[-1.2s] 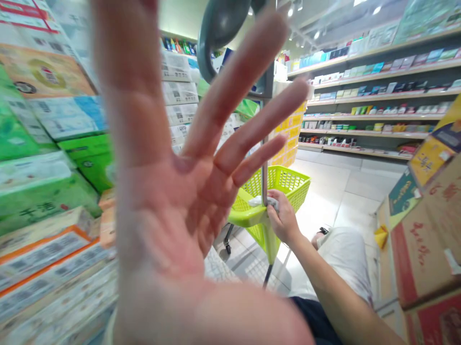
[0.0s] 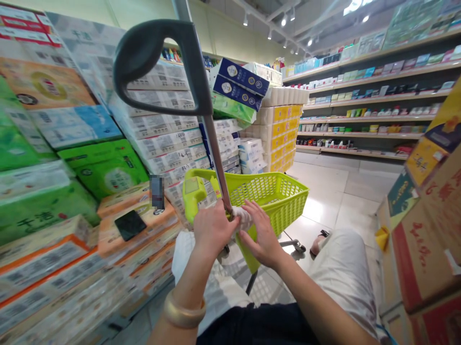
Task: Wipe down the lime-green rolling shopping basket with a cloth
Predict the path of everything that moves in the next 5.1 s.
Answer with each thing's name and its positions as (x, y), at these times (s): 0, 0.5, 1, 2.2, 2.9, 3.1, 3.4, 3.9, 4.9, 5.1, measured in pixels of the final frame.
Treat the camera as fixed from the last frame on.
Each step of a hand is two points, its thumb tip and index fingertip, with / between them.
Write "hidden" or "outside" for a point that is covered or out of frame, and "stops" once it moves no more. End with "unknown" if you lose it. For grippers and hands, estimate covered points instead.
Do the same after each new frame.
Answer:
small white cloth: (242, 217) (239, 217) (239, 215) (237, 214) (258, 212) (250, 219) (259, 214) (257, 214) (263, 211) (250, 209)
left hand: (236, 216)/(227, 211) (231, 218)/(223, 212) (231, 221)/(226, 212) (230, 223)/(227, 215) (230, 224)/(228, 215) (230, 224)/(227, 215) (230, 225)/(227, 215) (231, 225)/(227, 216) (256, 226)/(257, 203) (251, 227)/(252, 206)
right hand: (242, 232)/(241, 207) (239, 217)/(236, 219) (241, 225)/(235, 199) (239, 223)/(233, 207) (259, 217)/(254, 206) (252, 225)/(246, 211) (260, 220)/(255, 208) (260, 222)/(255, 209) (266, 218)/(261, 205) (254, 225)/(250, 210)

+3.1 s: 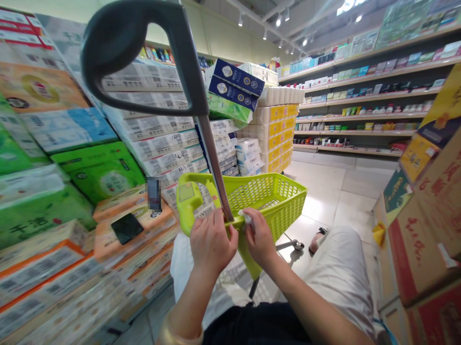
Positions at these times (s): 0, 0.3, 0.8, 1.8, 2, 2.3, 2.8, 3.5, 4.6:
small white cloth: (248, 218) (256, 214) (255, 214) (261, 210) (248, 208) (262, 213) (264, 210) (252, 224) hidden
left hand: (227, 225)/(224, 215) (227, 226)/(224, 216) (228, 226)/(224, 217) (253, 226)/(254, 203) (249, 227)/(250, 205) (242, 236)/(246, 210) (240, 239)/(245, 213) stops
right hand: (250, 224)/(243, 211) (258, 219)/(252, 208) (258, 221)/(252, 208) (263, 217)/(258, 205) (251, 225)/(248, 210) (264, 220)/(257, 208) (266, 221)/(261, 209) (253, 234)/(247, 225) (251, 242)/(244, 238)

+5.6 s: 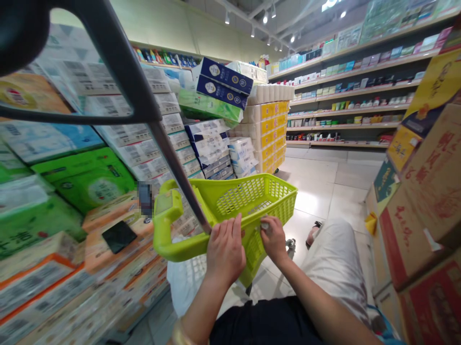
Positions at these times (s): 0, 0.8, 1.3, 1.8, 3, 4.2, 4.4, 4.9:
lime-green rolling shopping basket: (236, 210) (245, 215) (252, 216) (254, 217) (253, 216) (251, 215) stops
small white cloth: (264, 226) (246, 221) (252, 222) (259, 212) (251, 216) (258, 218) (259, 218) (255, 218)
left hand: (236, 242)/(240, 214) (228, 242)/(235, 218) (231, 236)/(235, 220) (232, 236)/(237, 220) (233, 231)/(235, 220) (240, 231)/(241, 220) stops
right hand: (265, 228)/(261, 222) (250, 228)/(242, 216) (255, 229)/(248, 213) (258, 208)/(256, 199) (256, 227)/(248, 211) (251, 226)/(243, 214) (265, 225)/(256, 212) (261, 226)/(252, 212)

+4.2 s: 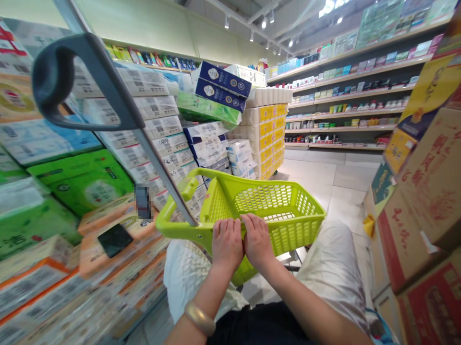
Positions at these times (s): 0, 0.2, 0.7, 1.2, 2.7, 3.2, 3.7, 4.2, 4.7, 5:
lime-green rolling shopping basket: (249, 218) (249, 219) (248, 218) (248, 219) (247, 216) (244, 205) (243, 202) (240, 203) (237, 206) (241, 207)
small white cloth: (256, 221) (258, 221) (254, 221) (245, 220) (261, 218) (235, 211) (237, 215) (238, 217) (253, 215) (242, 218)
left hand: (238, 234)/(240, 223) (237, 236)/(238, 222) (235, 236)/(238, 222) (235, 234)/(238, 223) (234, 234)/(236, 221) (229, 224)/(230, 215) (227, 226)/(230, 215) (225, 224)/(229, 216) (225, 229)/(230, 215) (228, 228)/(231, 216)
right hand: (250, 229)/(241, 217) (264, 228)/(255, 215) (260, 229)/(251, 215) (252, 231)/(243, 217) (267, 226)/(258, 213) (244, 222)/(233, 209) (245, 222)/(234, 208) (244, 224)/(234, 212) (260, 221)/(251, 210) (250, 227)/(241, 213)

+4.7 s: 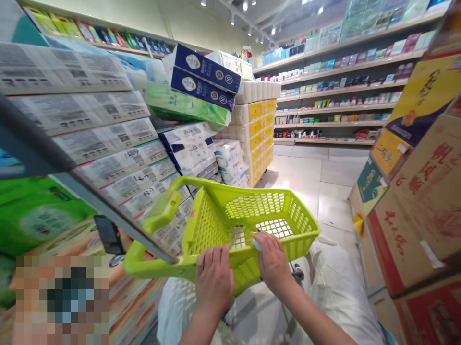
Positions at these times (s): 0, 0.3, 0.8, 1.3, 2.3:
lime-green rolling shopping basket: (236, 233) (241, 236) (244, 245) (245, 248) (240, 258)
small white cloth: (256, 243) (244, 250) (242, 250) (261, 252) (255, 263)
left hand: (224, 267)/(229, 246) (228, 266)/(230, 248) (229, 268)/(231, 250) (224, 272)/(227, 255) (217, 283)/(220, 265)
right hand: (265, 250)/(253, 237) (255, 260)/(242, 244) (252, 260)/(241, 241) (268, 259)/(258, 242) (267, 271)/(252, 256)

